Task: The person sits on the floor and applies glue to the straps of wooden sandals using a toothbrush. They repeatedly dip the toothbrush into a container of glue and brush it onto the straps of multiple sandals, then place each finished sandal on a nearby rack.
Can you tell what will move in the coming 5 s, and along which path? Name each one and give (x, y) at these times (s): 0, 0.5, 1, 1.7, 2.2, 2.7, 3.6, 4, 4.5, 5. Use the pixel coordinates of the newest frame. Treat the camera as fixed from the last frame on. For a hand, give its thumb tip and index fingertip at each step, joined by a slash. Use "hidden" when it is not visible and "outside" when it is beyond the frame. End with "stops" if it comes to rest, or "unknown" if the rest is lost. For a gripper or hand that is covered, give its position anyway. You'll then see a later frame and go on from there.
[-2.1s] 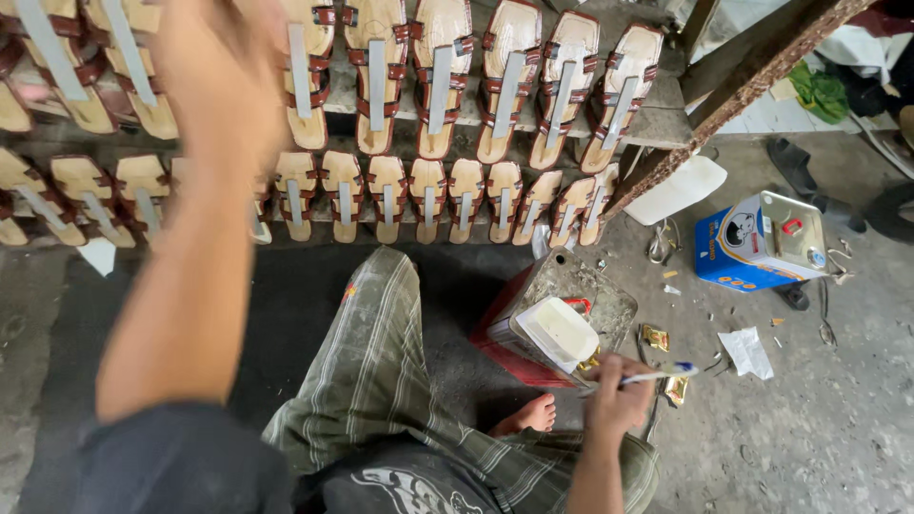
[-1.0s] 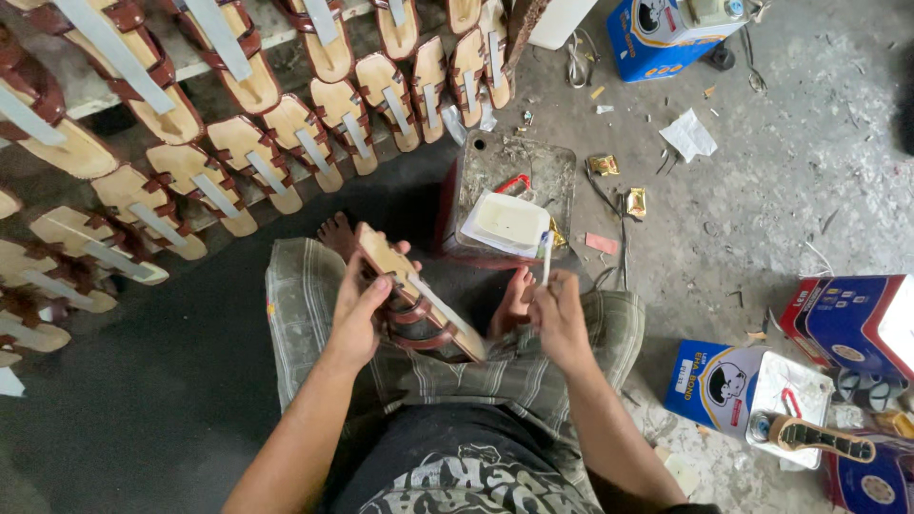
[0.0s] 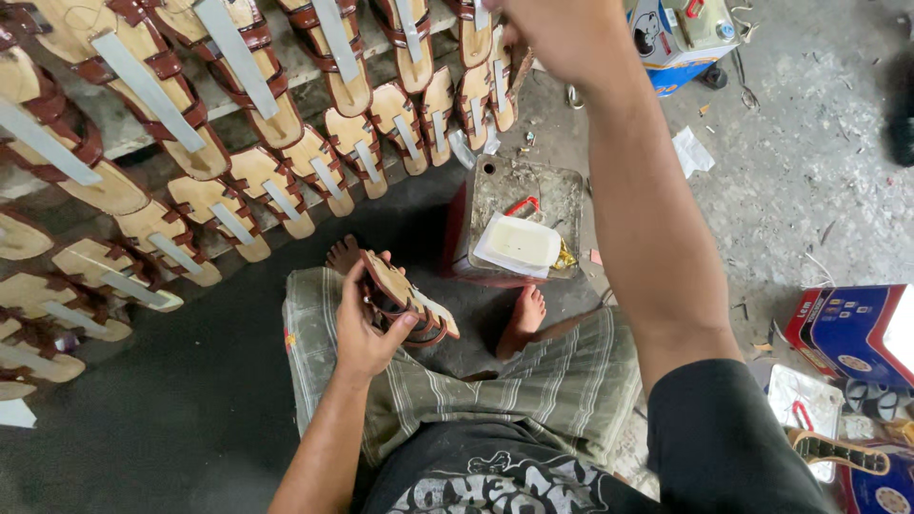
white and blue toothbrush: (551, 268) (551, 259) (551, 263) (497, 353) (500, 349) (502, 366) (506, 369) (507, 365) (575, 384) (566, 337)
wooden sandal with brown straps: (408, 298) (418, 311) (428, 324) (440, 296) (444, 304) (460, 327) (473, 365) (476, 391) (466, 382) (482, 295)
left hand: (413, 314)/(370, 257) (439, 344)/(398, 277) (450, 361)/(411, 289) (457, 366)/(450, 343) (460, 372)/(456, 352) (469, 391)/(455, 340) (479, 424)/(455, 317) (473, 424)/(459, 313) (453, 401)/(444, 294) (280, 217)/(270, 204)

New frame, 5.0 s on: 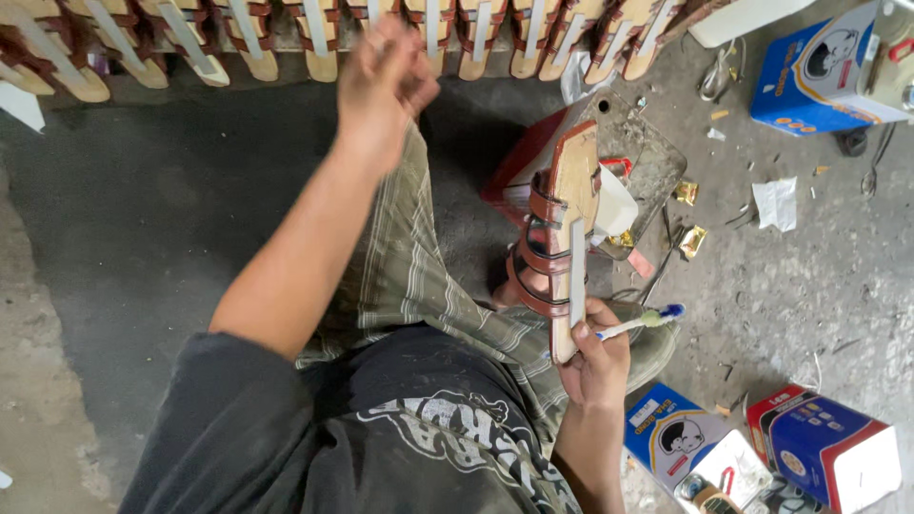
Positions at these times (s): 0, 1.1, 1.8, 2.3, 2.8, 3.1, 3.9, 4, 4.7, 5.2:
white and blue toothbrush: (631, 324) (628, 321) (625, 321) (608, 312) (608, 309) (584, 292) (584, 305) (581, 314) (545, 319) (621, 220)
wooden sandal with brown straps: (566, 243) (557, 248) (562, 247) (544, 224) (531, 274) (552, 301) (548, 301) (546, 305) (500, 318) (501, 300)
left hand: (412, 50)/(404, 31) outside (367, 172)/(315, 176) (510, 210)/(516, 129) (505, 221)/(535, 192) (546, 263)/(558, 230) (552, 255)/(562, 224) (552, 259)/(560, 229) (497, 247)/(522, 235) (493, 264)/(499, 220)
right hand: (584, 328)/(572, 305) (583, 321)/(574, 298) (584, 318)/(576, 297) (555, 311)/(545, 287) (597, 325)/(602, 306) (593, 303)/(603, 295) (599, 314)/(608, 307) (599, 315)/(607, 307) (570, 319)/(576, 312) (609, 212)/(608, 209)

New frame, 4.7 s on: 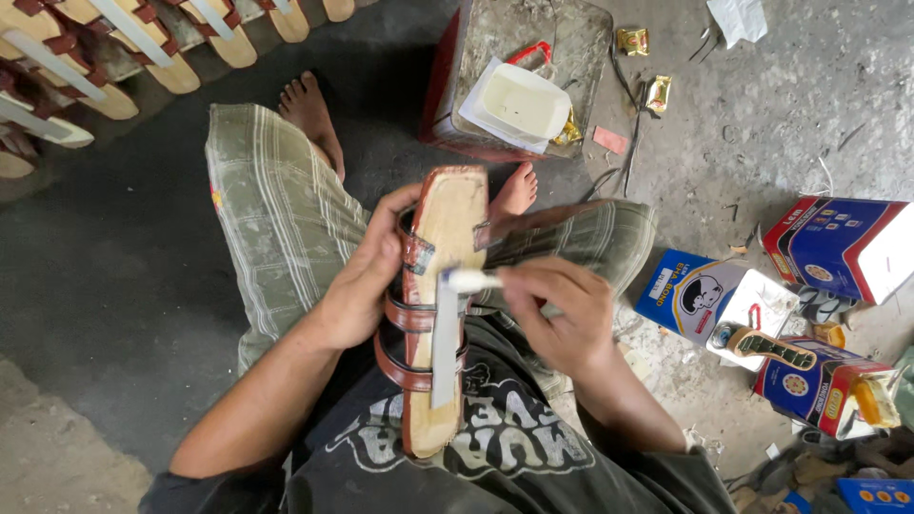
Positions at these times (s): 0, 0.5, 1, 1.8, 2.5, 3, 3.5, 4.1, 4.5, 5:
white and blue toothbrush: (493, 281) (563, 110) (526, 232) (506, 291) (509, 296) (544, 284) (542, 249) (569, 107) (557, 187) (506, 251)
wooden sandal with brown straps: (437, 307) (442, 277) (452, 268) (453, 276) (447, 261) (414, 205) (439, 142) (410, 187) (424, 191) (454, 202)
left hand: (394, 242)/(435, 199) (408, 252)/(412, 184) (440, 266)/(413, 167) (449, 275)/(412, 170) (434, 271)/(390, 164) (384, 226)/(345, 115) (409, 233)/(449, 184) (401, 218)/(422, 203) (411, 235)/(435, 222) (446, 264)/(460, 256)
right hand: (521, 269)/(522, 262) (546, 107)/(544, 102) (536, 231)/(532, 217) (520, 277)/(523, 272) (522, 287)/(526, 281) (505, 288)/(497, 258) (491, 269)/(486, 243) (547, 107)/(544, 101) (565, 195)/(560, 182) (519, 249)/(523, 245)

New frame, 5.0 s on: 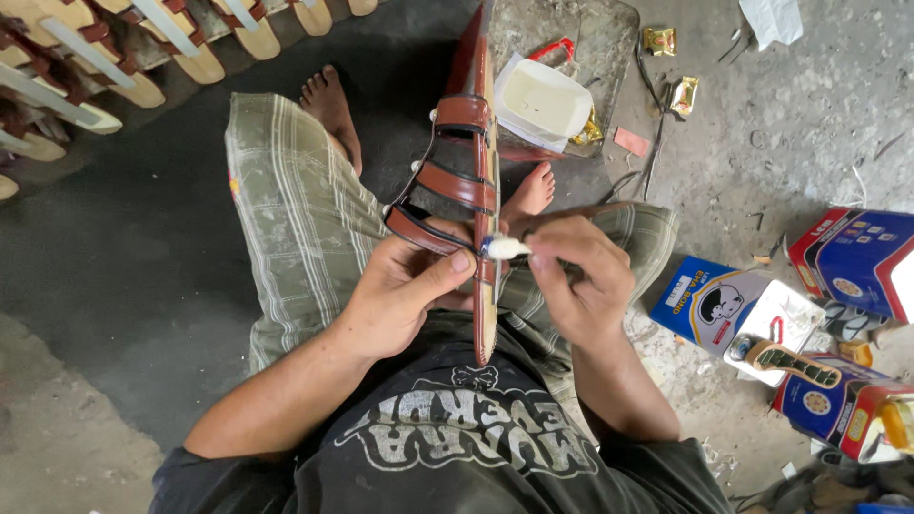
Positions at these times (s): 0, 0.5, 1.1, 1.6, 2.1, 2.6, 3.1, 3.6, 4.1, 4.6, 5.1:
white and blue toothbrush: (523, 248) (524, 283) (528, 286) (531, 313) (601, 279) (589, 132) (626, 149) (501, 261) (501, 290) (530, 260) (549, 224)
wooden sandal with brown straps: (474, 197) (463, 194) (464, 194) (451, 171) (494, 156) (469, 177) (449, 187) (467, 201) (473, 226) (496, 254) (489, 281)
left hand: (463, 258)/(477, 251) (458, 251)/(475, 241) (465, 256)/(482, 244) (451, 230)/(473, 212) (502, 256)/(499, 225) (488, 221)/(453, 146) (455, 223)/(431, 175) (462, 245)/(455, 251) (469, 251)/(461, 227) (487, 293)/(484, 210) (484, 308)/(493, 200)
right hand: (536, 247)/(541, 243) (539, 272)/(544, 269) (543, 278)/(549, 274) (544, 305)/(551, 294) (553, 231)/(580, 234) (589, 141)/(596, 124) (594, 141)/(590, 128) (519, 269)/(515, 257) (518, 286)/(521, 277) (547, 259)/(553, 249) (565, 233)/(573, 222)

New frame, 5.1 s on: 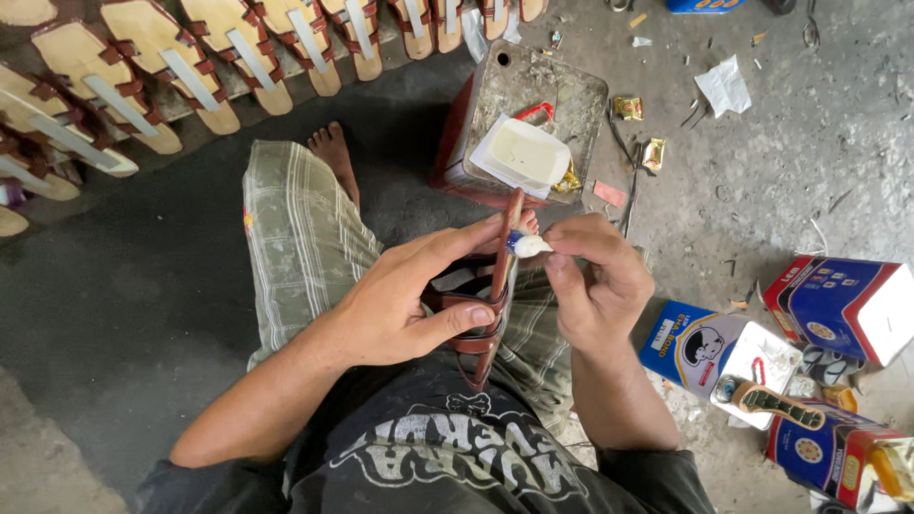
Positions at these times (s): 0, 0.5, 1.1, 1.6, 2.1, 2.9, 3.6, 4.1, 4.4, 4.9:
white and blue toothbrush: (540, 246) (547, 250) (543, 262) (543, 271) (542, 303) (580, 159) (530, 299) (530, 317) (530, 308) (532, 328)
wooden sandal with brown straps: (488, 293) (481, 305) (483, 305) (482, 296) (487, 280) (466, 286) (474, 265) (469, 262) (470, 261) (464, 254)
left hand: (484, 318)/(492, 221) (488, 303)/(494, 186) (484, 285)/(483, 176) (483, 285)/(475, 177) (487, 280)/(469, 174) (422, 245)/(467, 224) (480, 315)/(436, 172) (477, 308)/(425, 170) (479, 311)/(428, 170) (474, 301)/(420, 163)
right hand: (554, 253)/(560, 243) (562, 249)/(568, 244) (556, 264)/(566, 258) (558, 268)/(561, 263) (549, 299)/(556, 289) (559, 159)/(555, 154) (542, 300)/(543, 291) (541, 312)/(545, 305) (545, 307)/(546, 298) (544, 324)/(546, 313)

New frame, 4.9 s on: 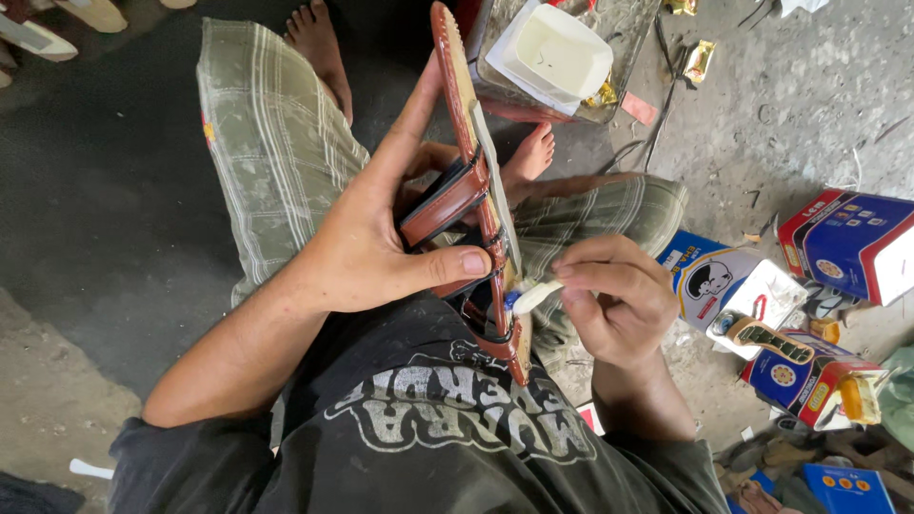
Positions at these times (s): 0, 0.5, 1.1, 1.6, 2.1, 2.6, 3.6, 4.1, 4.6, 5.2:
white and blue toothbrush: (548, 288) (551, 304) (576, 209) (720, 155) (844, 144) (844, 84) (723, 80) (719, 81) (718, 79) (736, 35)
wooden sandal with brown straps: (477, 204) (481, 202) (512, 223) (531, 167) (649, 189) (597, 204) hidden hidden hidden hidden
left hand: (486, 263)/(423, 74) (480, 249)/(423, 72) (497, 249)/(473, 88) (507, 230)/(473, 107) (516, 231)/(603, 137) (518, 237)/(577, 157) unknown
right hand: (562, 285)/(567, 274) (555, 293)/(561, 290) (584, 221)/(577, 215) (670, 192)/(660, 155) (701, 208)/(738, 156) (710, 196)/(730, 153) (683, 53)/(702, 69) (690, 53)/(702, 70) (695, 48)/(701, 65) (694, 10)/(707, 26)

